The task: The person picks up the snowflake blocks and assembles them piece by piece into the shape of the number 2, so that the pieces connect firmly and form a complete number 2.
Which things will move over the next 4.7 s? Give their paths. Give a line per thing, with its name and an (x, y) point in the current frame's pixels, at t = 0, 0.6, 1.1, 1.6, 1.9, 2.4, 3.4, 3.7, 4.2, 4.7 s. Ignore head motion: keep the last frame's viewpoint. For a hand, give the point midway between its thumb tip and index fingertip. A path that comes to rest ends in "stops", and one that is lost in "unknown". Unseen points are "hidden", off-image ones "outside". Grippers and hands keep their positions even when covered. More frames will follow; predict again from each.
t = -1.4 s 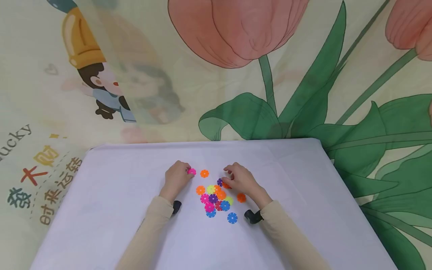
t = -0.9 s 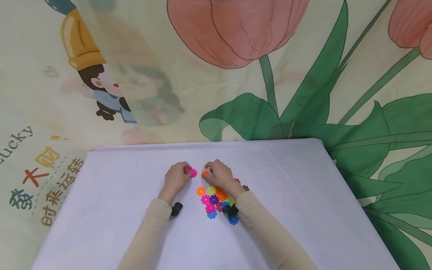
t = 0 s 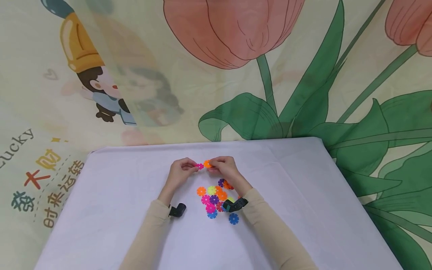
red snowflake block: hidden hidden hidden hidden hidden (234, 182) (215, 170) stops
left hand: (197, 168) (199, 167) (199, 167) (201, 169) (203, 166) (204, 170) (200, 174) (200, 172) (201, 173) (206, 170)
right hand: (208, 161) (210, 163) (210, 164) (209, 166) (208, 164) (226, 183) (217, 170) stops

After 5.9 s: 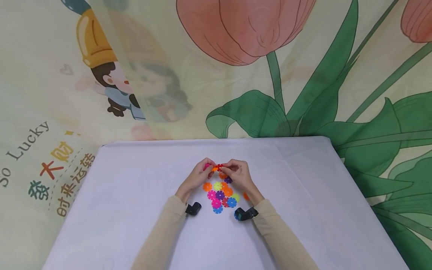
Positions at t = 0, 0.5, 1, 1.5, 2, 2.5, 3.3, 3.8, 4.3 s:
red snowflake block: (220, 167) (219, 166) (217, 166) (224, 159) (221, 160) (222, 164) (219, 165) (225, 164) (232, 168)
right hand: (220, 168) (219, 167) (217, 165) (225, 156) (221, 160) (218, 166) (217, 166) (225, 164) (227, 172)

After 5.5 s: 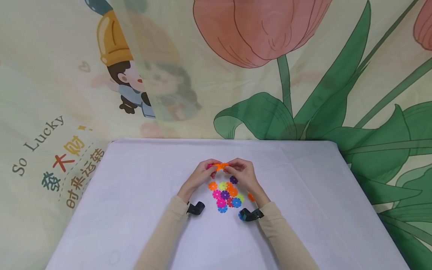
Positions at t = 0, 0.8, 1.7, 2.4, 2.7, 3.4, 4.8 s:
orange snowflake block: (218, 167) (222, 169) (221, 167) (218, 169) (217, 170) (208, 167) (210, 167)
orange snowflake block: (224, 165) (228, 166) (228, 164) (228, 165) (229, 166) (231, 171) (223, 167)
left hand: (219, 166) (223, 168) (221, 167) (220, 168) (219, 168) (208, 166) (207, 163)

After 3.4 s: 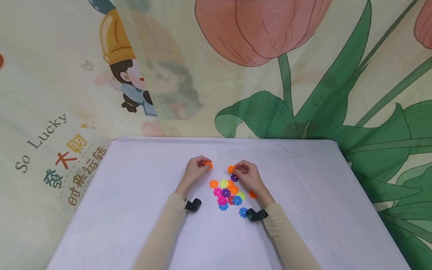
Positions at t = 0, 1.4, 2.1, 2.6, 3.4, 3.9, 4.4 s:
pink snowflake block: (203, 163) (217, 166) (219, 165) (219, 167) (216, 173) (212, 173) (212, 172)
orange snowflake block: (209, 165) (211, 166) (213, 166) (213, 168) (211, 177) (211, 181) (209, 177)
orange snowflake block: (232, 170) (224, 166) (226, 165) (225, 166) (220, 168) (214, 168) (216, 169)
left hand: (209, 164) (208, 161) (211, 162) (214, 165) (217, 168) stops
right hand: (233, 170) (225, 164) (227, 162) (225, 164) (225, 165) (233, 178) (233, 173)

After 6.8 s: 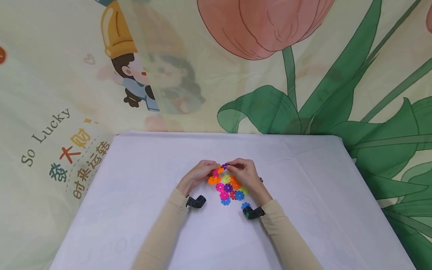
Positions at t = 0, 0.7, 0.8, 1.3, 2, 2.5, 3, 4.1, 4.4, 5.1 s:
pink snowflake block: (216, 173) (212, 172) (213, 172) (214, 173) (212, 174) (213, 177) (208, 181) (203, 181) (206, 182) (210, 183)
orange snowflake block: (213, 180) (210, 177) (210, 178) (210, 179) (209, 180) (210, 183) (205, 187) (202, 189) (205, 190) (210, 189)
red snowflake block: hidden (241, 171) (238, 168) (228, 163) (228, 164) (226, 165) (222, 169) (213, 165) (215, 165) (218, 165)
orange snowflake block: (220, 170) (216, 168) (216, 169) (218, 170) (217, 171) (216, 172) (211, 176) (205, 175) (207, 176) (210, 176)
purple snowflake block: (225, 166) (221, 164) (221, 164) (222, 166) (222, 167) (221, 168) hidden (209, 171) (211, 171) hidden
red snowflake block: hidden hidden hidden hidden hidden hidden hidden (254, 173) (236, 170) (224, 167)
right hand: (226, 166) (240, 170) (237, 167) (231, 160) (228, 162) (227, 162) (227, 164) (250, 175) (235, 173) (223, 170)

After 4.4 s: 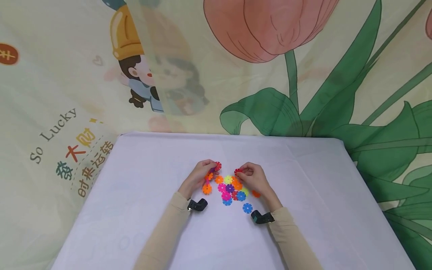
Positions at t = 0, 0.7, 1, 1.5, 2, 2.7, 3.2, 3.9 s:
red snowflake block: (238, 171) (227, 168) (226, 167) (226, 169) (225, 171) (223, 171) (218, 167) (216, 164)
right hand: (237, 173) (226, 170) (226, 170) (225, 170) (226, 171) (223, 173) (229, 180) (224, 177)

